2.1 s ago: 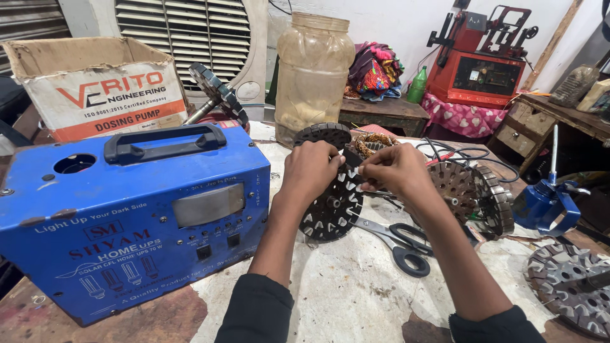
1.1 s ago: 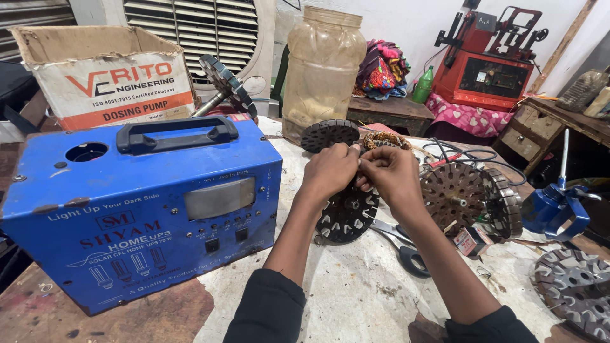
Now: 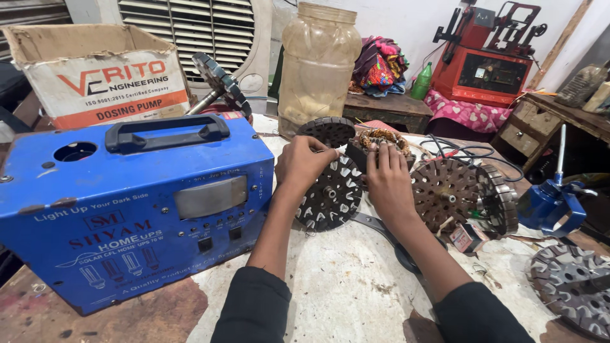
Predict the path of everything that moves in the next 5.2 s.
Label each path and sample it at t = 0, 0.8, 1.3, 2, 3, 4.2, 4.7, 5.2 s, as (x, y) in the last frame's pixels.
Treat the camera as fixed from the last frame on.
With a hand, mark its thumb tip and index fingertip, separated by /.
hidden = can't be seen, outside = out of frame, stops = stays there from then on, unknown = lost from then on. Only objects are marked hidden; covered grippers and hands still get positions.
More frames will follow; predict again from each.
black slotted fan stator with white inserts: (328, 192) (332, 191) (340, 193) (341, 189) (326, 187) (316, 196) stops
small white insulation paper piece: hidden hidden hidden (362, 149) (378, 179) (348, 181) (344, 180) (342, 181)
left hand: (338, 154)/(324, 156) (331, 148)/(323, 150) (345, 144)/(342, 149) (357, 124)/(358, 140) (369, 179)/(372, 171) (332, 157)/(317, 155) (328, 155)/(315, 161) (330, 154)/(316, 154)
right hand: (367, 176)/(376, 145) (353, 174)/(344, 145) (348, 171)/(350, 159) (376, 154)/(373, 146) (377, 193)/(384, 170) (350, 175)/(348, 181) stops

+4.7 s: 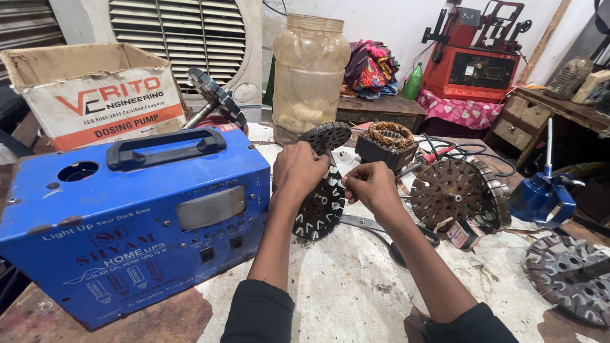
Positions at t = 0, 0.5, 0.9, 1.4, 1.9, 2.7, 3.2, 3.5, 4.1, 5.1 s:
black slotted fan stator with white inserts: (317, 200) (317, 200) (318, 199) (316, 200) (316, 199) (317, 198) (315, 199) (315, 199) (316, 198) (342, 195)
left hand: (324, 159)/(312, 166) (326, 158)/(313, 159) (326, 159)/(313, 159) (325, 160)/(311, 159) (324, 160)/(310, 159) (325, 159)/(313, 161) (314, 151)/(303, 157) (316, 153)/(305, 159) (318, 152)/(304, 160) (334, 153)/(326, 162)
right hand: (345, 179)/(345, 185) (346, 180)/(346, 184) (346, 177)/(345, 183) (344, 177)/(346, 184) (343, 177)/(343, 183) (347, 180)/(348, 186) (339, 175)/(341, 176) (335, 186)/(341, 173) (352, 178)/(350, 182) (372, 159)/(368, 162)

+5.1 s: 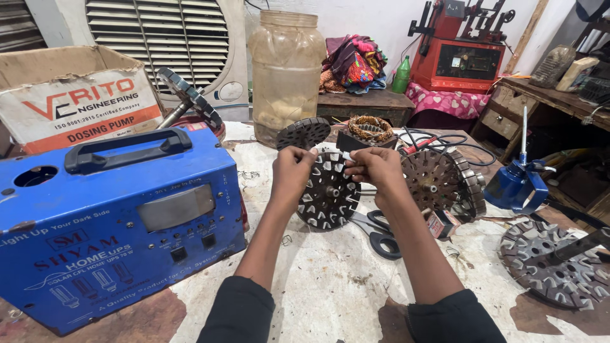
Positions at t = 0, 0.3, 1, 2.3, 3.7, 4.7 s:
left hand: (316, 149)/(309, 158) (305, 147)/(302, 157) (316, 151)/(324, 154) (316, 152)/(321, 156) (323, 141)/(323, 162) (327, 161)/(318, 158)
right hand: (355, 153)/(351, 157) (349, 156)/(347, 157) (336, 158)/(337, 154) (335, 157)/(338, 158) (327, 155)/(327, 153) (312, 191)/(317, 161)

